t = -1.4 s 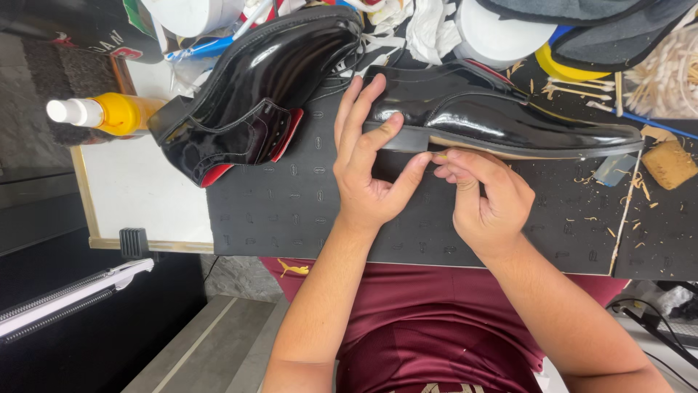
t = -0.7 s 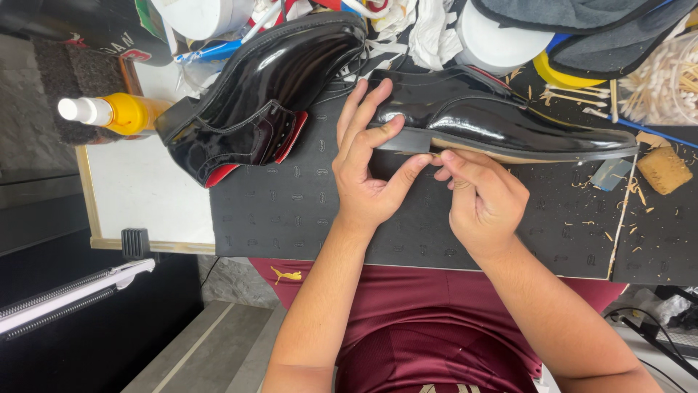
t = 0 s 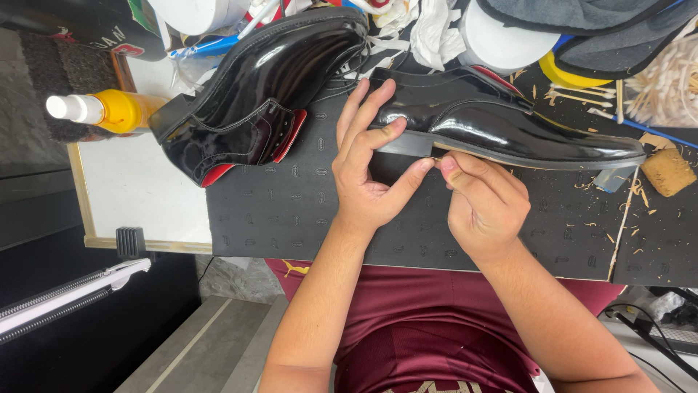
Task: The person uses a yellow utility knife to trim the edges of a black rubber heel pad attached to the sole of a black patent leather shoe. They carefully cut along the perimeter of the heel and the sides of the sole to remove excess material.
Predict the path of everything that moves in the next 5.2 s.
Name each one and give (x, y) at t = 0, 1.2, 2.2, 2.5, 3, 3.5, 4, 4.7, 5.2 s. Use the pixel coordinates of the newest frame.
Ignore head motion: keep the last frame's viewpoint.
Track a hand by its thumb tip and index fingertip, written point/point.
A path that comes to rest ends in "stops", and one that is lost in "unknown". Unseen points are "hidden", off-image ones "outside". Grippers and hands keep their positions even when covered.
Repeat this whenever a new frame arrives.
left hand: (434, 160)/(405, 127) (432, 158)/(402, 143) (428, 170)/(398, 95) (427, 168)/(407, 97) stops
right hand: (451, 162)/(444, 164) (458, 167)/(461, 153) (452, 166)/(449, 158) stops

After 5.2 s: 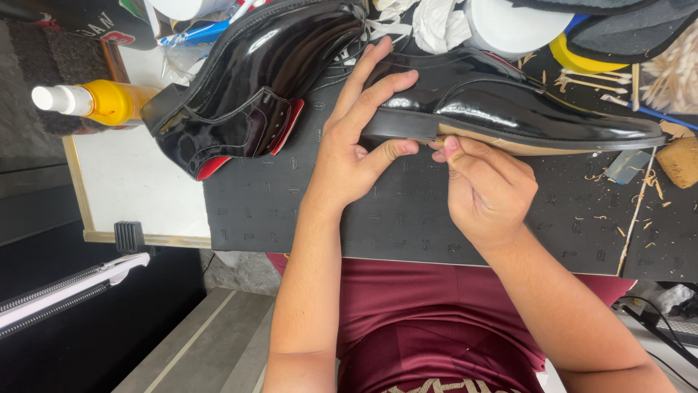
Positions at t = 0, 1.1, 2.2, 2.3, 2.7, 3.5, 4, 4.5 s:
small yellow utility knife: (440, 142) (439, 145) (440, 145) (440, 145) (439, 145) (474, 161) (445, 156) (441, 155)
left hand: (424, 154)/(409, 85) (426, 157)/(411, 88) (426, 157)/(411, 88) (427, 157)/(412, 89) (422, 156)/(394, 86) (437, 152)/(414, 157) stops
right hand: (445, 142)/(444, 149) (449, 143)/(442, 147) (448, 144)/(443, 144) (447, 143)/(443, 146) (442, 145)/(448, 149) (476, 163)/(481, 151) (453, 155)/(460, 150) (451, 155)/(453, 149)

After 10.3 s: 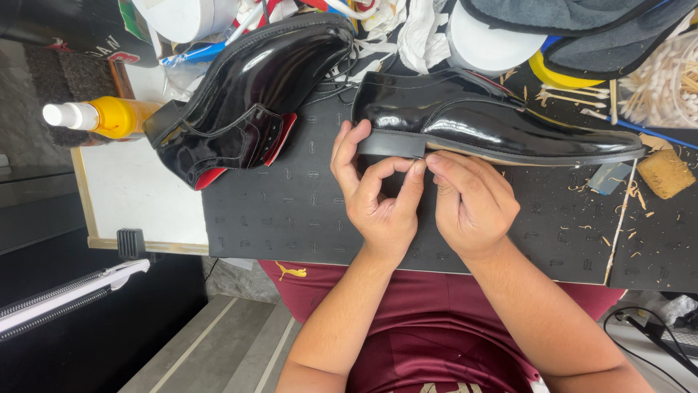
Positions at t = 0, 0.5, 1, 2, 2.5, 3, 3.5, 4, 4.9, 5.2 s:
small yellow utility knife: (425, 159) (427, 160) (424, 160) (427, 161) (425, 161) (424, 161) (446, 165) (461, 161) (457, 160) (447, 145)
left hand: (423, 166)/(412, 168) (420, 165)/(411, 168) (421, 165)/(412, 167) (421, 166)/(410, 168) (423, 166)/(412, 167) (423, 167)/(412, 169) (425, 165)/(412, 167) (440, 158)/(416, 169) (424, 139)/(415, 166) (425, 146)/(407, 167)
right hand: (435, 159)/(436, 157) (443, 160)/(441, 157) (434, 161)/(436, 157) (445, 161)/(439, 161) (432, 161)/(436, 163) (436, 160)/(433, 160) (456, 166)/(459, 161) (463, 168)/(469, 155) (460, 166)/(451, 149) (451, 156)/(444, 140)

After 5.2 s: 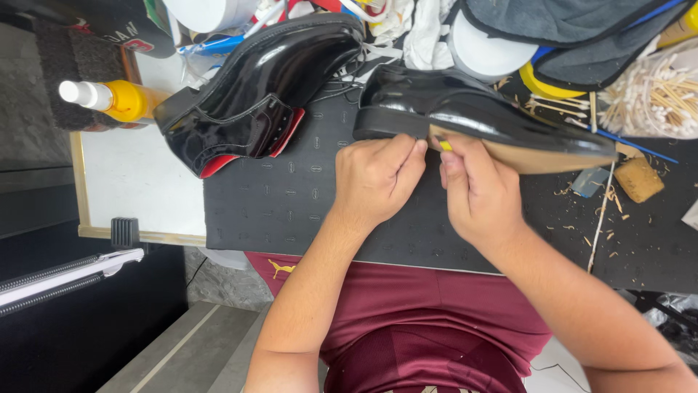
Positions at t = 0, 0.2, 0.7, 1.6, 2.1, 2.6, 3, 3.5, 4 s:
small yellow utility knife: (444, 144) (433, 154) (423, 150) stops
left hand: (424, 142)/(407, 162) (415, 147)/(402, 160) stops
right hand: (448, 154)/(442, 139) (438, 164)/(432, 140) (427, 158)/(425, 137) (435, 160)/(426, 136) (427, 156)/(424, 134) (430, 159)/(424, 133) (434, 156)/(429, 139) (422, 154)/(421, 136) (423, 153)/(420, 136)

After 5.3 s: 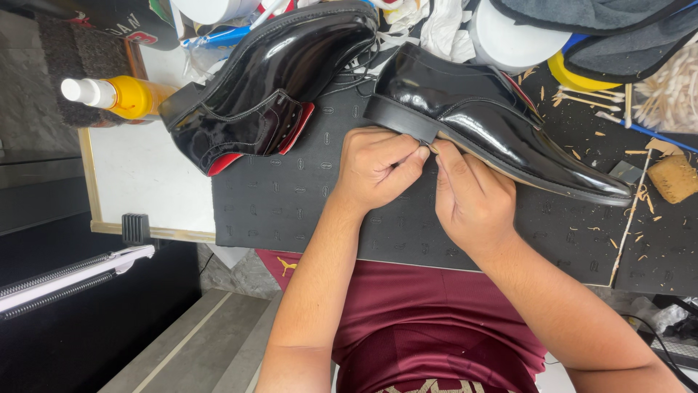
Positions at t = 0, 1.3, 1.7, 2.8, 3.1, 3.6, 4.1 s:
black patent leather shoe: (486, 124) (483, 121) (481, 121) (485, 121) (484, 127) (471, 175) (413, 210)
small yellow utility knife: (433, 148) (431, 147) (432, 148) (454, 159) (605, 258) (604, 225) (552, 222)
left hand: (426, 149)/(413, 160) (423, 146)/(413, 156) (423, 145)/(417, 154) (424, 148)/(414, 156) (432, 167)/(366, 115) (430, 152)/(401, 84) (449, 188)/(465, 153)
right hand: (439, 153)/(439, 134) (438, 153)/(436, 134) (435, 152)/(435, 138) (458, 171)/(454, 152) (598, 255)/(591, 240) (602, 230)/(583, 227) (551, 231)/(558, 219)

